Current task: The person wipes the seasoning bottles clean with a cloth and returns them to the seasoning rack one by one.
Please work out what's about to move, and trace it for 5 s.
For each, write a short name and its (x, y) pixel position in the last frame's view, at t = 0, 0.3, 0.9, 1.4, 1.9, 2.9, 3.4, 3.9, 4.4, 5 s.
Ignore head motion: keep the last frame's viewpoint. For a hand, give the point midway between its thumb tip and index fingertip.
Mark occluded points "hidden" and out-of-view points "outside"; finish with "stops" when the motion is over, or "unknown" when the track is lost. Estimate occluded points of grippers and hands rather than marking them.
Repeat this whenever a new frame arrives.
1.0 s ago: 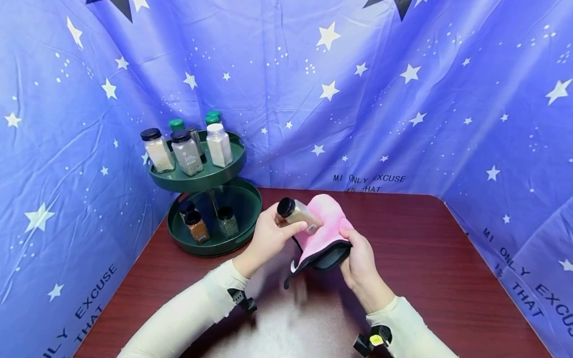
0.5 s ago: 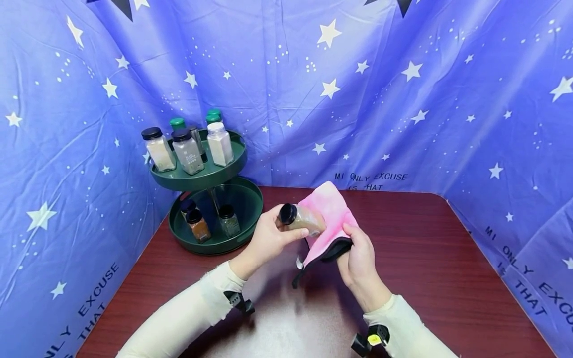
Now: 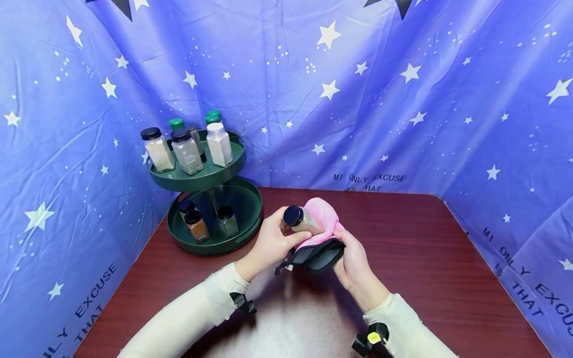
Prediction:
black-capped bottle of tan seasoning: (303, 221) (299, 220) (292, 221) (282, 216) (268, 203) (255, 194) (250, 198) (249, 203) stops
left hand: (314, 226) (312, 225) (304, 225) (292, 218) (277, 203) (262, 196) (258, 197) (256, 204) stops
right hand: (337, 226) (342, 232) (348, 228) (349, 228) (350, 227) (351, 230) stops

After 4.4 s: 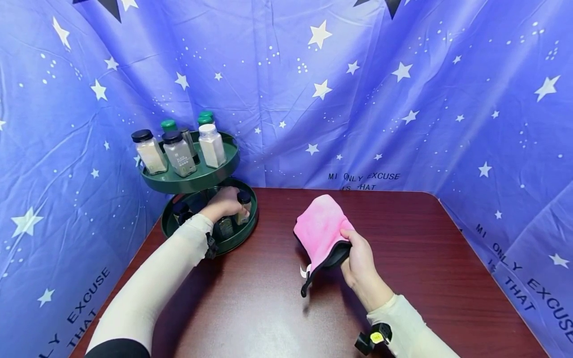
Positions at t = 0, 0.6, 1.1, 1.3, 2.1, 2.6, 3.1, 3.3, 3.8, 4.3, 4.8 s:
pink cloth with black trim: (321, 232) (321, 232) (322, 232) (326, 234) (341, 232) (349, 233) (346, 240) (342, 242) (335, 245) (324, 257) (311, 262)
left hand: (251, 207) (250, 207) (248, 207) (248, 207) (251, 205) (251, 196) (249, 193) (251, 193) (254, 195) (264, 202) (275, 219)
right hand: (349, 232) (348, 232) (348, 232) (350, 234) (367, 232) (369, 231) (364, 236) (361, 240) (351, 242) (335, 248) (320, 260)

